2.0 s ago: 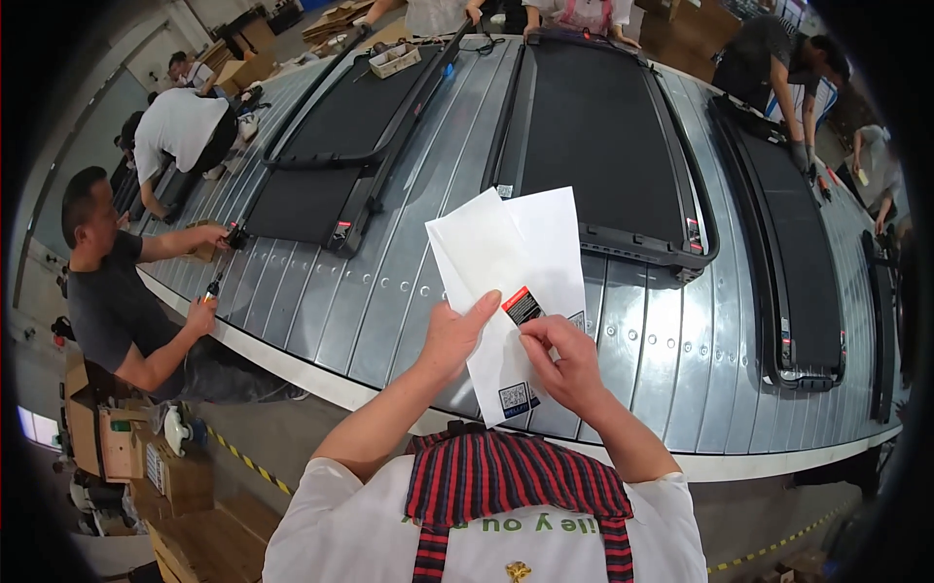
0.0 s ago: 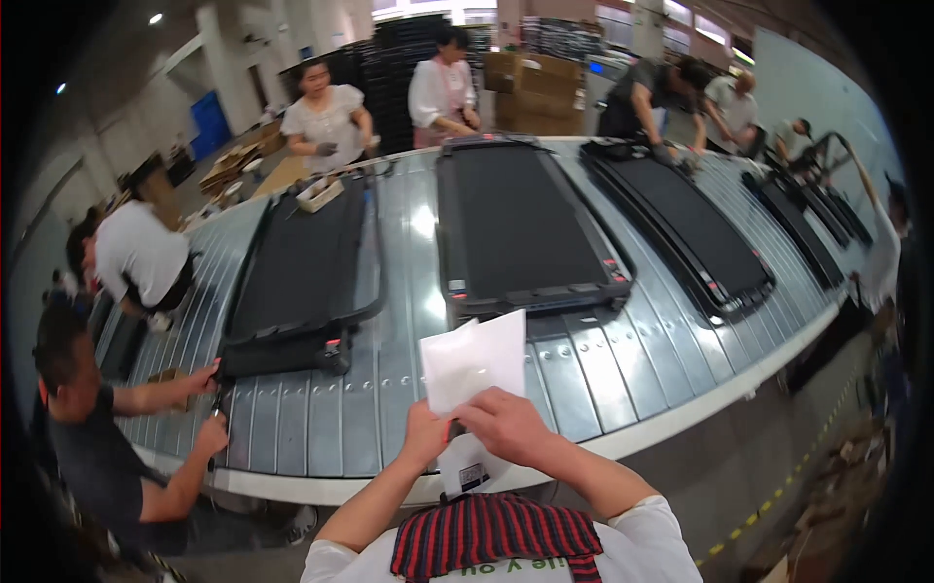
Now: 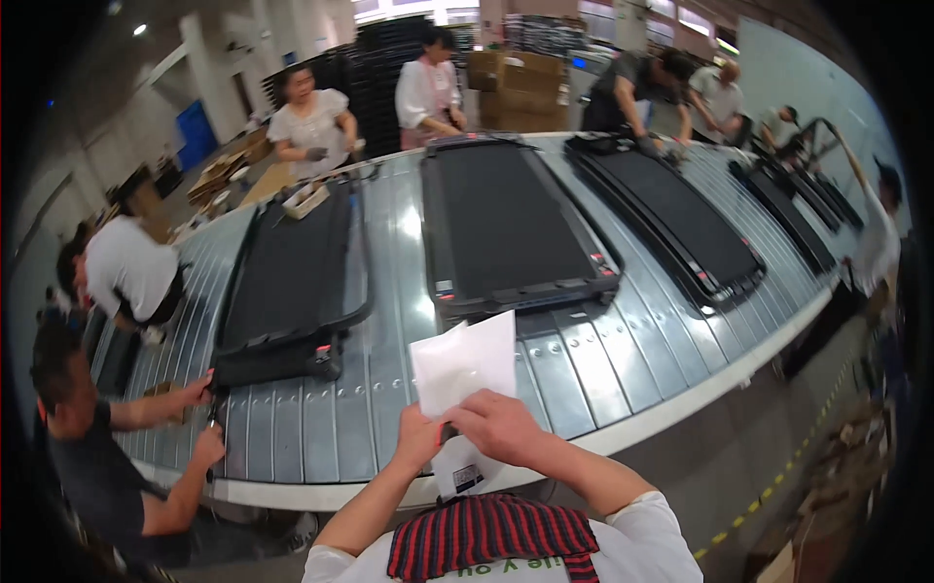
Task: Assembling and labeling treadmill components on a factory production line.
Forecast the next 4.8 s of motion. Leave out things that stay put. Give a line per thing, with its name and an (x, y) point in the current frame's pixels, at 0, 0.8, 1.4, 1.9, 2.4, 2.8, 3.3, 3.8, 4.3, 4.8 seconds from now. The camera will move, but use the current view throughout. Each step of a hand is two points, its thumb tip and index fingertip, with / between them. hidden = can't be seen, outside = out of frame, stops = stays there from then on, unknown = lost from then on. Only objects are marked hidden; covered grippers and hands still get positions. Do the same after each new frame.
white sheet of QR code labels: (476, 364) (427, 432) (305, 429) (299, 429) (299, 440) (303, 434) (294, 440) (294, 443) (244, 461) (177, 558)
narrow white backing strip: (442, 379) (385, 439) hidden hidden hidden hidden hidden hidden hidden hidden
red and black warning sticker: (447, 431) (540, 346) (315, 392) (349, 343) (313, 309) (331, 295) (333, 304) (311, 307) (209, 384) (157, 534)
left hand: (463, 417)/(459, 403) (390, 442)/(389, 432) (278, 438)/(281, 431) (279, 439)/(279, 429) (284, 452)/(286, 442) (283, 454)/(284, 441) (281, 448)/(282, 441) (280, 450)/(281, 443) (234, 478)/(231, 465) (183, 580)/(184, 577)
right hand: (465, 426)/(453, 421) (509, 416)/(540, 362) (317, 433)/(323, 405) (351, 376)/(358, 352) (320, 341)/(317, 314) (332, 324)/(335, 301) (339, 335)/(337, 308) (318, 340)/(314, 311) (230, 431)/(227, 389) (182, 561)/(167, 535)

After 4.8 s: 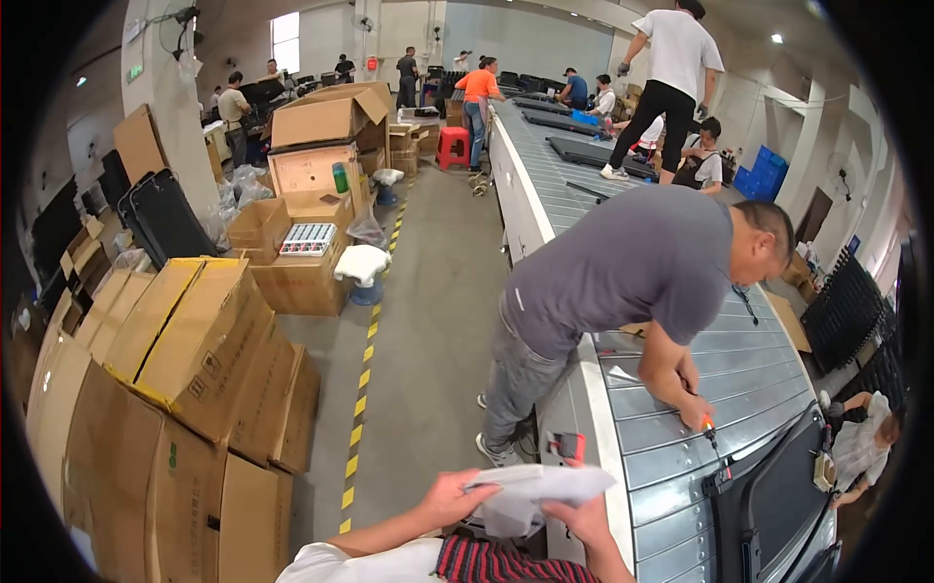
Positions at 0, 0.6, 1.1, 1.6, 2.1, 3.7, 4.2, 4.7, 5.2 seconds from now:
white sheet of QR code labels: (537, 488) (409, 280) (365, 213) (377, 127) (318, 94) (317, 150) (313, 106) (445, 127) (575, 177)
narrow white backing strip: hidden (369, 272) (340, 205) (321, 125) (312, 76) (307, 147) (303, 87) (447, 117) (589, 170)
red and black warning sticker: (565, 446) (454, 216) (414, 162) (464, 120) (399, 95) hidden hidden hidden (539, 164)
left hand: (496, 492)/(496, 483) (378, 281)/(377, 278) (343, 210)/(343, 207) (364, 123)/(365, 120) (316, 85)/(316, 88) (302, 144)/(299, 147) (303, 97)/(300, 99) (450, 115)/(449, 120) (578, 175)/(577, 176)
right hand: (540, 509)/(567, 464) (450, 238)/(455, 229) (411, 175)/(416, 168) (456, 130)/(463, 124) (403, 96)/(403, 95) (346, 123)/(337, 123) unknown

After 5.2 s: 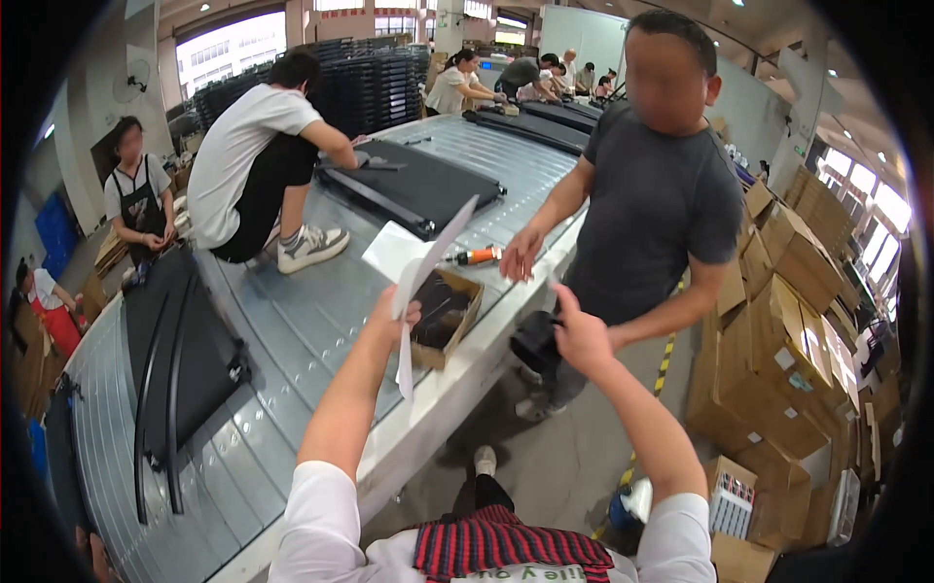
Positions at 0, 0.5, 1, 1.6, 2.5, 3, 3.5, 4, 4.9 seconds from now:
white sheet of QR code labels: (419, 284) (407, 284) (374, 328) (677, 396) (724, 264) (680, 177) (669, 164) (628, 155) (597, 145)
narrow white backing strip: (394, 254) (373, 269) (318, 284) (700, 364) (729, 252) (693, 181) (662, 157) (637, 151) (597, 144)
red and black warning sticker: (553, 283) (453, 238) (456, 267) (733, 350) (747, 244) (700, 172) (668, 149) (633, 141) (585, 138)
black plastic end cap: (536, 343) (446, 268) (418, 258) hidden hidden hidden hidden hidden hidden
left hand: (403, 284)/(406, 288) (390, 279)/(397, 280) (361, 293)/(359, 290) (695, 351)/(690, 352) (725, 246)/(720, 254) (678, 172)/(678, 179) (662, 157)/(660, 159) (623, 150)/(621, 151) (592, 142)/(592, 142)
right hand: (562, 331)/(558, 289) (461, 266)/(458, 243) (463, 319)/(464, 282) (739, 362)/(733, 357) (741, 248)/(746, 243) (701, 179)/(702, 172) (669, 155)/(670, 149) (636, 139)/(636, 140) (585, 138)/(585, 140)

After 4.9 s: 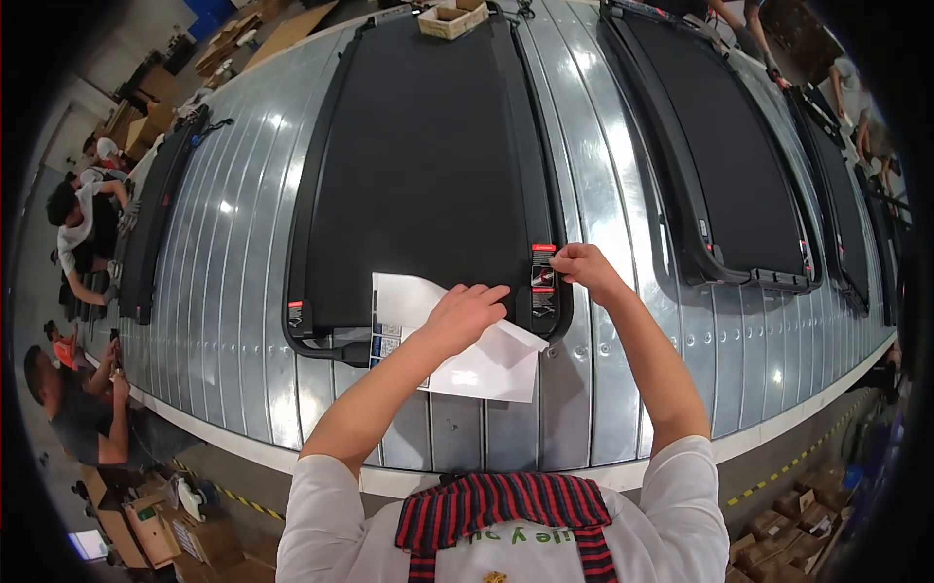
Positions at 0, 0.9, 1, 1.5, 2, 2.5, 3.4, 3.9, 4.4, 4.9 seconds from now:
white sheet of QR code labels: (455, 356) (468, 347) (467, 347) (463, 347) (466, 346) (467, 344) (479, 304) (320, 314) (199, 363) (202, 338)
narrow white backing strip: (504, 344) (515, 335) (516, 337) (515, 336) (518, 336) (520, 337) (438, 297) (289, 358) (217, 416) (224, 408)
left hand: (484, 320)/(490, 319) (497, 312)/(504, 310) (497, 311)/(503, 309) (497, 312)/(504, 310) (496, 311)/(504, 310) (500, 308)/(507, 309) (466, 275)/(475, 265) (275, 343)/(279, 310) (210, 425)/(225, 380) (219, 412)/(228, 378)
right hand: (552, 260)/(556, 265) (549, 265)/(554, 269) (549, 265)/(554, 269) (552, 261)/(555, 266) (552, 262)/(555, 267) (550, 264)/(555, 269) (549, 231)/(581, 217) (359, 350)/(360, 342) (222, 403)/(222, 386) (226, 412)/(217, 406)

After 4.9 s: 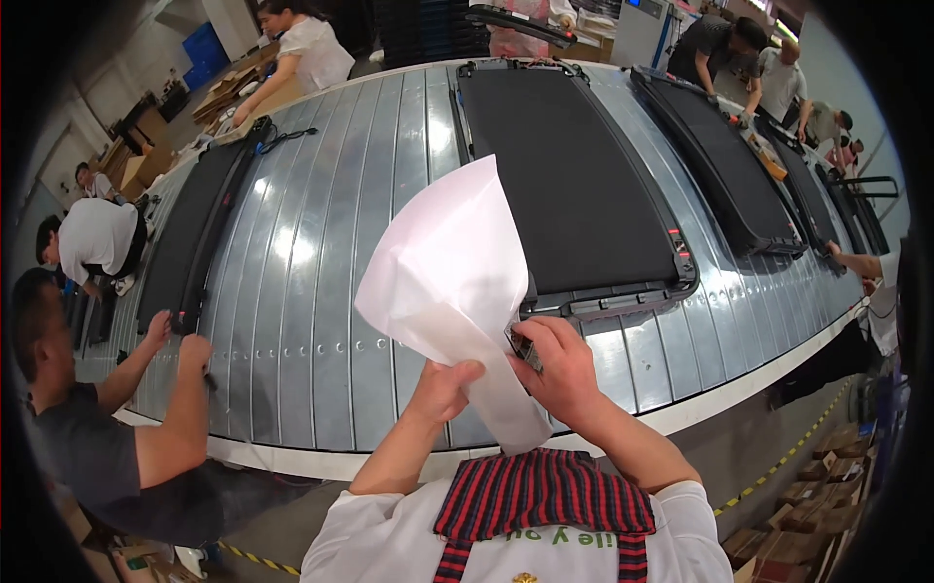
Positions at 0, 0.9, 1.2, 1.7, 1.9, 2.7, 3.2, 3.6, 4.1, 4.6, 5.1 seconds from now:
white sheet of QR code labels: (460, 270) (475, 290) (495, 268) (443, 350) (426, 390) (486, 338) (494, 328) (502, 331) (536, 317) (477, 293) (267, 529)
narrow white backing strip: (474, 364) (485, 350) (479, 327) (400, 375) (343, 362) (409, 291) (417, 277) (428, 269) (391, 361) (352, 472) (322, 572)
QR code sticker: (522, 347) (482, 341) (469, 340) (525, 282) (517, 263) (509, 265) (510, 266) (513, 264) hidden hidden hidden
left hand: (477, 367)/(478, 326) (482, 331)/(480, 317) (480, 340)/(483, 329) (409, 362)/(416, 355) (403, 360)/(408, 360) (466, 312)/(467, 314) (478, 302)/(478, 302) (490, 296)/(491, 296) (539, 274)/(537, 277) (430, 341)/(426, 332) (304, 571)/(299, 557)
right hand: (513, 351)/(523, 332) (524, 325)/(525, 318) (488, 334)/(488, 323) (536, 279)/(537, 283) (525, 257)/(527, 264) (515, 260)/(518, 265) (516, 260)/(519, 265) (519, 263)/(522, 268) (539, 250)/(532, 231) (532, 224)/(531, 209) (302, 511)/(301, 503)

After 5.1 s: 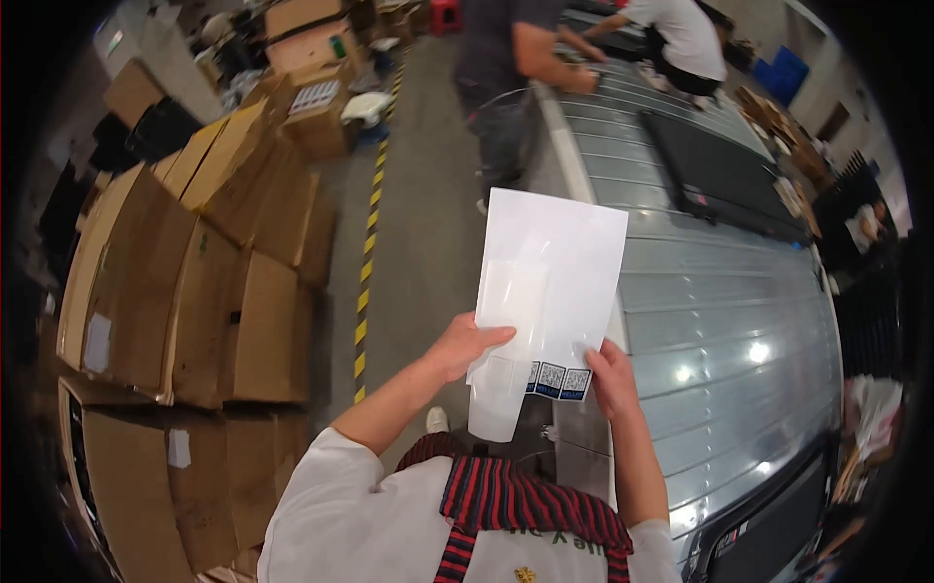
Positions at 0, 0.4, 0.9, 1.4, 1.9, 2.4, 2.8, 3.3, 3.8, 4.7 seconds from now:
white sheet of QR code labels: (558, 291) (416, 215) (381, 132) (375, 102) (357, 74) (330, 75) (276, 115) (293, 124) (293, 121) (357, 53)
narrow white backing strip: (506, 350) (386, 268) (345, 166) (300, 101) (268, 78) (270, 99) hidden hidden hidden hidden
strip of red and black warning stickers: hidden hidden hidden (313, 113) (313, 113) (313, 113) (308, 114) (320, 129) (301, 100) (324, 71)
left hand: (511, 330)/(515, 317) (384, 254)/(391, 254) (345, 156)/(349, 162) (300, 95)/(302, 98) (266, 74)/(263, 79) (288, 88)/(277, 96) (278, 110)/(276, 115) (295, 116)/(294, 123) (293, 119)/(296, 125) (329, 65)/(336, 63)
right hand: (589, 348)/(581, 337) (427, 238)/(431, 239) (396, 134)/(398, 137) (384, 101)/(388, 105) (364, 70)/(368, 74) (333, 70)/(336, 74) (324, 108)/(324, 108) (336, 126)/(336, 126) (314, 99)/(310, 99) (331, 67)/(344, 64)

